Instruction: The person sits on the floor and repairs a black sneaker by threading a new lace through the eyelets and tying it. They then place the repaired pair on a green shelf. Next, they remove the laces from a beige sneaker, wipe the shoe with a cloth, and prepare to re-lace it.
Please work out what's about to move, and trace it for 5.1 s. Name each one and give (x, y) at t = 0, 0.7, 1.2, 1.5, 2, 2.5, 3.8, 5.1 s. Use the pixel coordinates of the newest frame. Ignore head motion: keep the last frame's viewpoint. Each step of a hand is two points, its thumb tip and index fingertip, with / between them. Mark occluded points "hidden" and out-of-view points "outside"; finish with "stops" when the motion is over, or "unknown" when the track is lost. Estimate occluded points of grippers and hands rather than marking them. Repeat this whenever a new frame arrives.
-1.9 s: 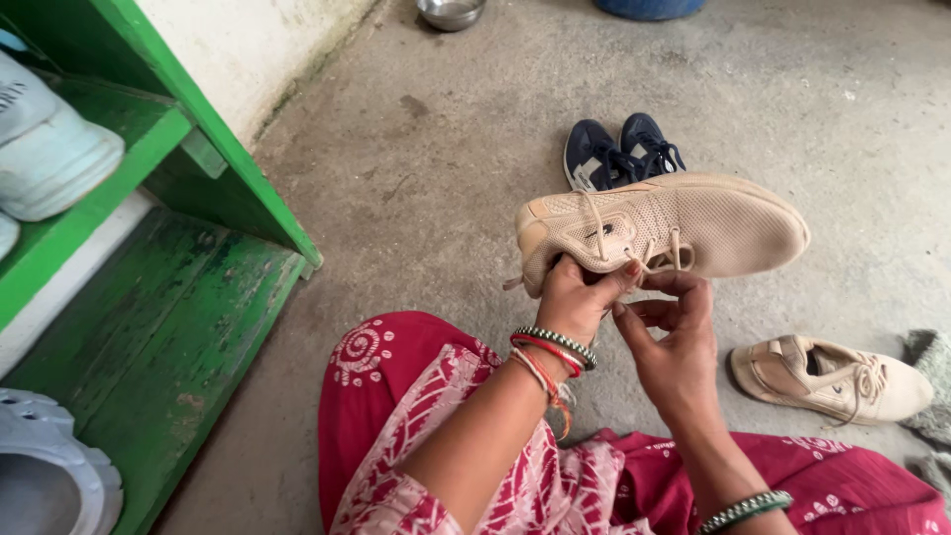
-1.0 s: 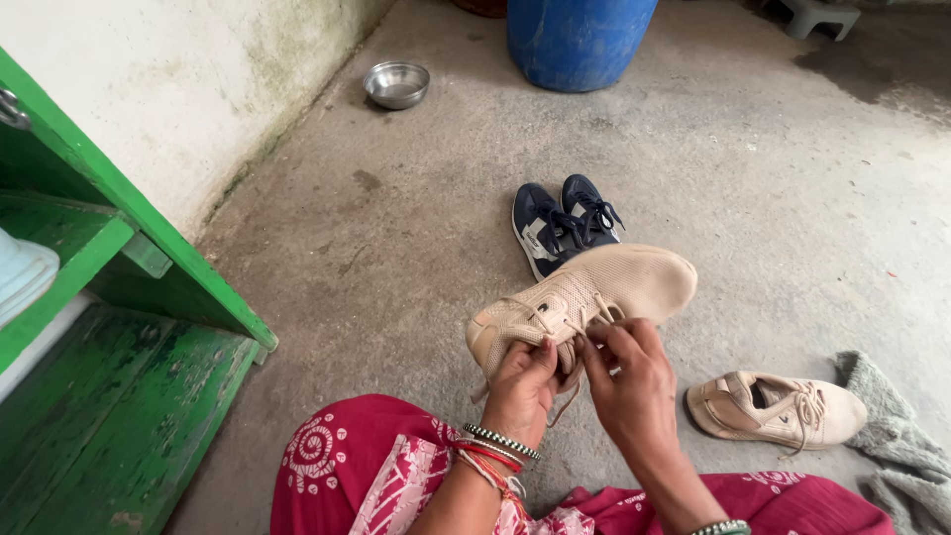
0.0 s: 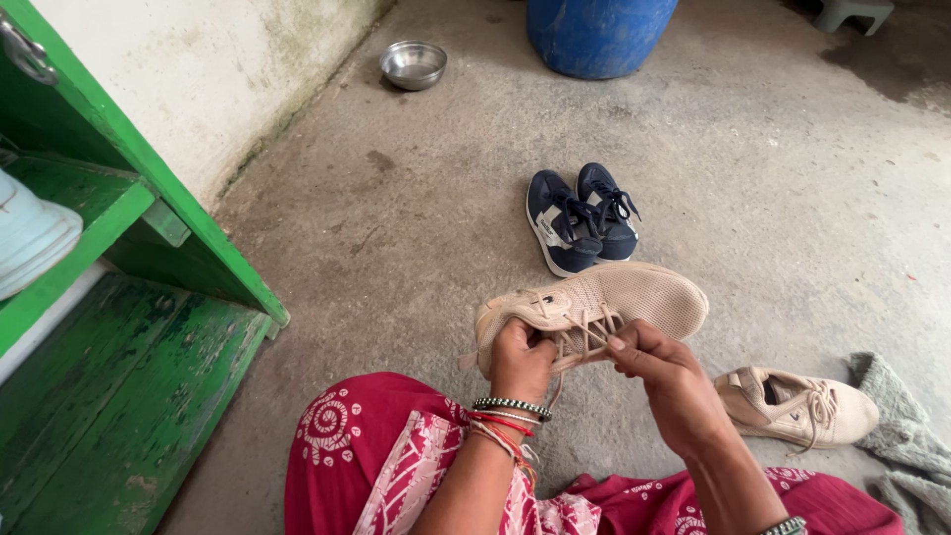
beige mesh sneaker: (591, 312) (590, 302) (568, 298) (584, 297) (578, 299) (575, 289) (584, 297) (508, 299)
beige shoelace: (593, 333) (594, 324) (582, 312) (585, 325) (628, 314) (586, 308) (583, 321) (550, 327)
left hand: (553, 338)/(556, 313) (559, 325)/(564, 301) (552, 312)/(561, 296) (574, 326)/(579, 309) (548, 313)/(555, 310) (533, 313)/(547, 297) (527, 300)/(541, 294) (469, 292)/(479, 298)
right hand: (615, 343)/(617, 360) (627, 338)/(603, 345) (635, 331)/(639, 305) (592, 331)/(597, 306) (743, 314)/(734, 320) (614, 344)/(615, 326) (644, 358)/(626, 315) (658, 374)/(662, 371)

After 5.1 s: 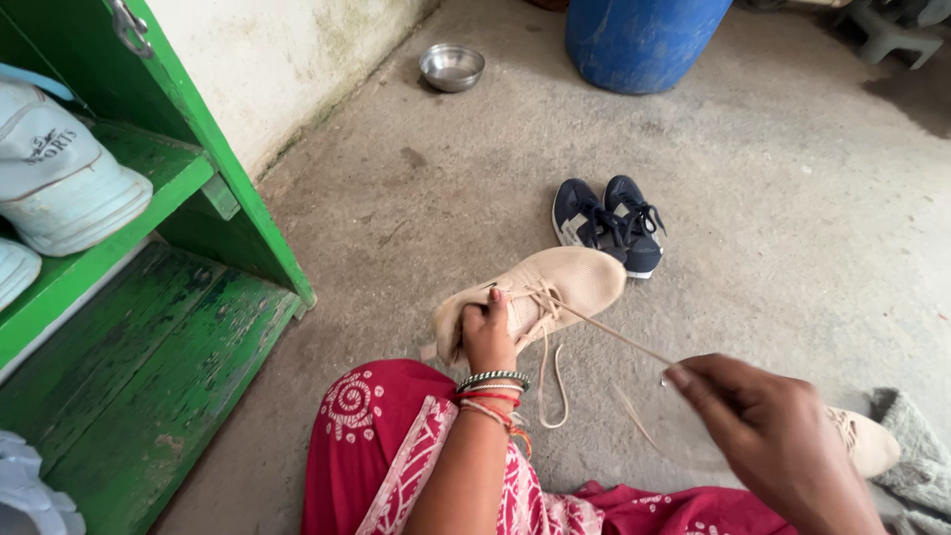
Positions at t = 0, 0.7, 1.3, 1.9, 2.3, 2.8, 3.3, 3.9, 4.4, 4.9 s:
beige mesh sneaker: (532, 299) (597, 294) (602, 303) (521, 288) (565, 297) (578, 306) (577, 300) (582, 292) (579, 298) (601, 308)
beige shoelace: (576, 327) (593, 315) (608, 314) (688, 298) (579, 312) (609, 331) (595, 326) (646, 363) (629, 381) (610, 394)
left hand: (494, 288)/(502, 296) (549, 303)/(558, 281) (551, 298)/(574, 289) (482, 285)/(502, 279) (521, 291)/(543, 284) (541, 297)/(559, 290) (529, 294)/(553, 286) (521, 290)/(551, 281) (530, 296)/(557, 288) (526, 300)/(560, 297)
right hand: (683, 382)/(686, 380) (619, 353)/(620, 327) (675, 340)/(675, 346) outside (619, 341)/(644, 326) (654, 316)/(653, 320) (620, 349)/(636, 339) (703, 331)/(688, 343) (632, 344)/(651, 327) (608, 363)/(606, 353)

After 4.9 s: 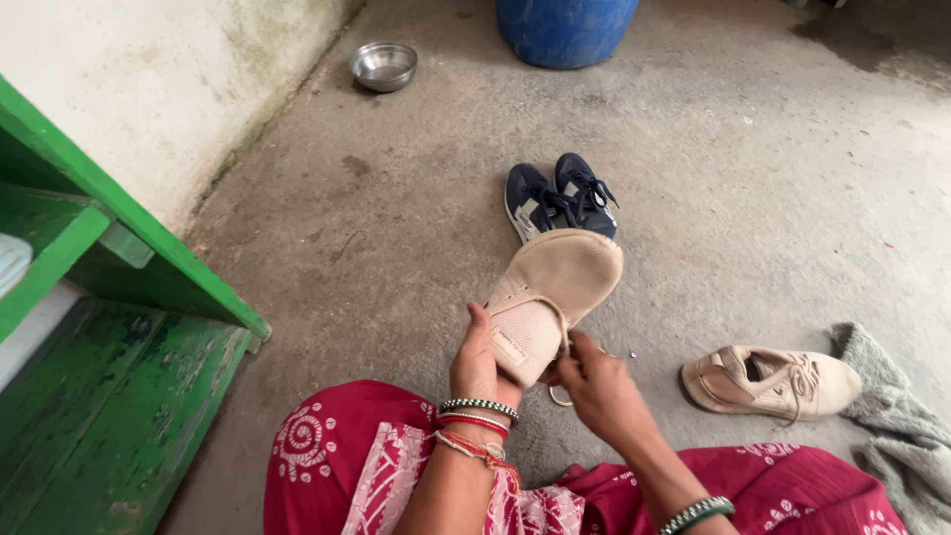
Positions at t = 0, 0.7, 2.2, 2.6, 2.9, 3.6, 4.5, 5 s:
beige mesh sneaker: (545, 297) (477, 300) (481, 316) stops
beige mesh sneaker: (771, 383) (771, 383) (630, 362) (612, 361) (604, 366) stops
beige shoelace: (562, 386) (557, 365) (715, 309) stops
beige shoelace: (802, 382) (802, 382) (629, 354) (613, 360) (608, 356) (601, 357) (612, 351) (621, 346)
left hand: (467, 303)/(506, 292) (468, 296)/(473, 286) (555, 340)/(555, 333) (576, 396)/(580, 375) (565, 393)/(572, 386) (554, 403)/(562, 396) (570, 427)/(587, 379) (575, 434)/(588, 392)
right hand: (561, 353)/(560, 341) (578, 402)/(581, 370) (616, 349)/(618, 339) (592, 385)/(603, 396) (644, 346)/(631, 352) (589, 382)/(594, 395) (635, 335)/(643, 323) (661, 312)/(650, 323)

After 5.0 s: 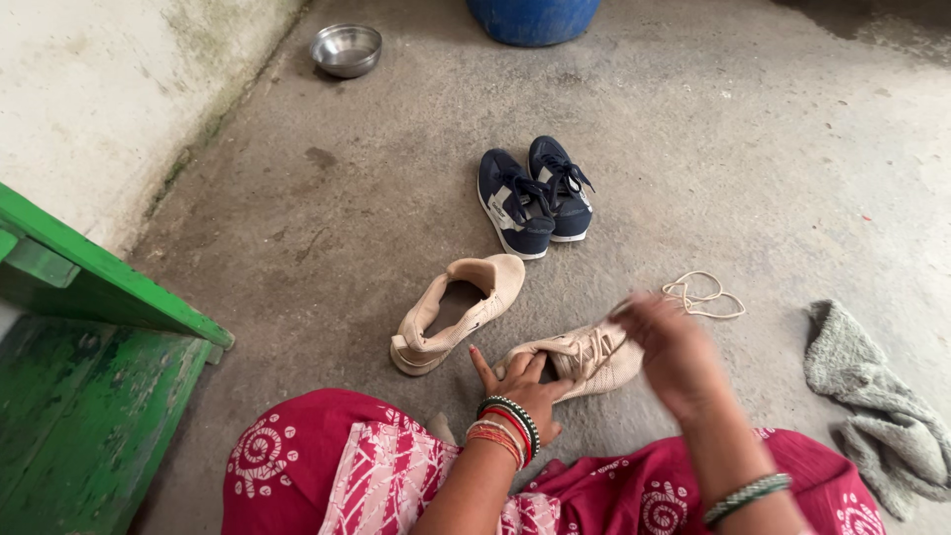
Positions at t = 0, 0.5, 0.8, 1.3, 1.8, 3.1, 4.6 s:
beige mesh sneaker: (580, 363) (579, 368) (580, 371) (586, 369) (585, 368) (573, 354) (526, 313)
beige shoelace: (599, 343) (601, 373) (598, 366) (599, 351) (599, 339) (543, 366) (538, 313)
left hand: (557, 431)/(569, 386) (567, 437)/(570, 403) (569, 442)/(574, 406) (570, 440)/(569, 405) (567, 437)/(573, 400) (525, 328)/(552, 348) (507, 322)/(518, 323)
right hand: (640, 305)/(630, 316) (604, 353)/(606, 347) (595, 352)/(590, 352) (755, 250)/(723, 247) (590, 364)/(588, 365) (594, 376)/(549, 371) (640, 344)/(641, 325)

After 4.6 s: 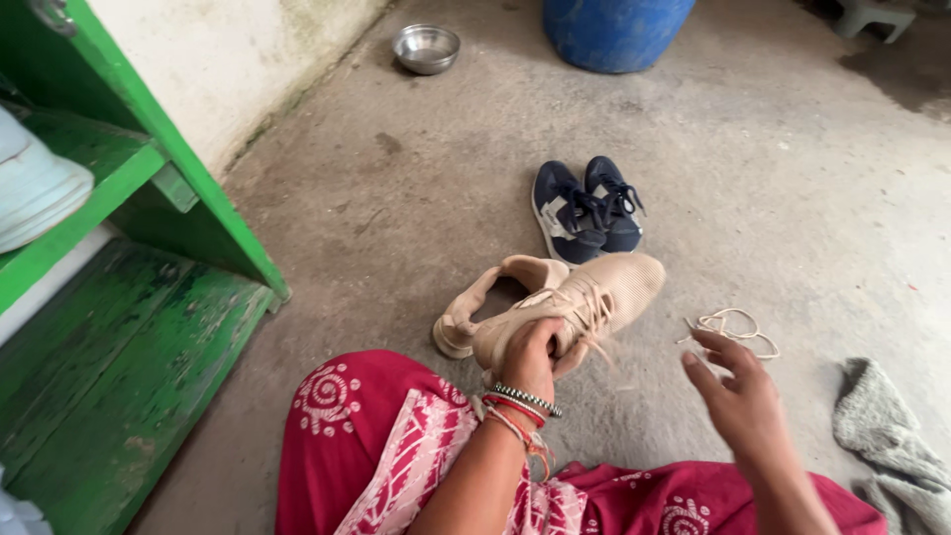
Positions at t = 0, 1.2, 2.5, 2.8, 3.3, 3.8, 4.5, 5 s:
beige mesh sneaker: (574, 312) (643, 304) (626, 290) (612, 308) (580, 304) (582, 288) (588, 291) (597, 283)
beige shoelace: (585, 314) (635, 320) (613, 304) (609, 321) (593, 320) (571, 299) (592, 322) (604, 321)
left hand: (555, 318)/(564, 320) (591, 332)/(609, 343) (578, 325)/(592, 313) (574, 326)/(584, 314) (542, 311)/(550, 297) (541, 307)/(554, 291) (540, 305)/(554, 290) (552, 306)/(568, 285)
right hand: (685, 353)/(685, 338) (615, 355)/(626, 350) (600, 334)/(613, 324) (632, 338)/(613, 345) (645, 366)/(620, 350) (600, 368)/(614, 335) (670, 340)/(679, 344) (707, 333)/(724, 331)

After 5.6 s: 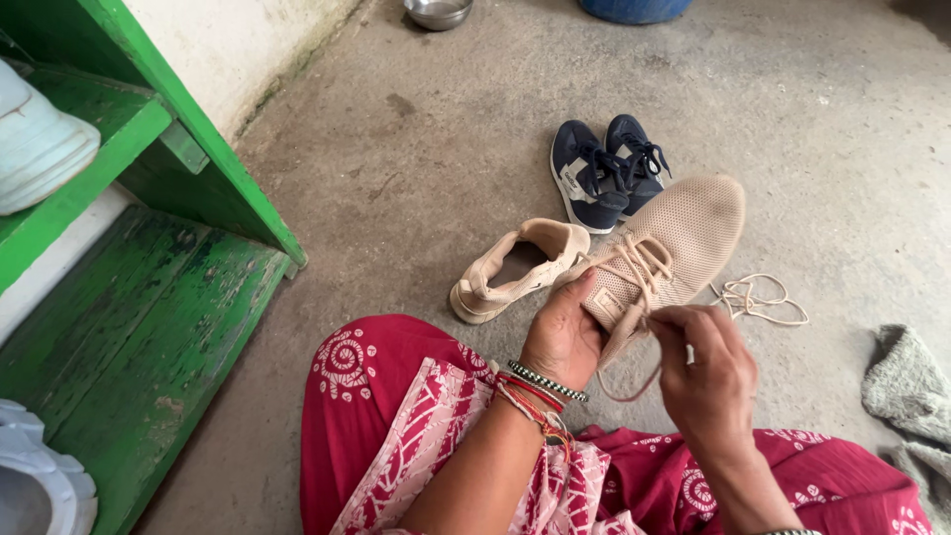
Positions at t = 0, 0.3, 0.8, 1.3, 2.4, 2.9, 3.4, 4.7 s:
beige mesh sneaker: (654, 262) (669, 267) (664, 254) (635, 249) (630, 251) (627, 280) (633, 325) (615, 268)
beige shoelace: (640, 285) (658, 291) (654, 285) (651, 279) (634, 280) (643, 293) (669, 315) (618, 289)
left hand: (583, 269)/(617, 257) (593, 271)/(622, 259) (632, 317)/(633, 274) (644, 322)/(651, 300) (618, 304)/(628, 284) (608, 293)/(620, 310) (611, 293)/(634, 310) (542, 253)/(573, 250)
right hand: (654, 323)/(662, 316) (687, 331)/(690, 329) (678, 330)/(681, 328) (666, 321)/(659, 318) (694, 322)/(693, 312) (687, 314)/(674, 319) (736, 272)/(761, 259) (750, 335)/(709, 332)

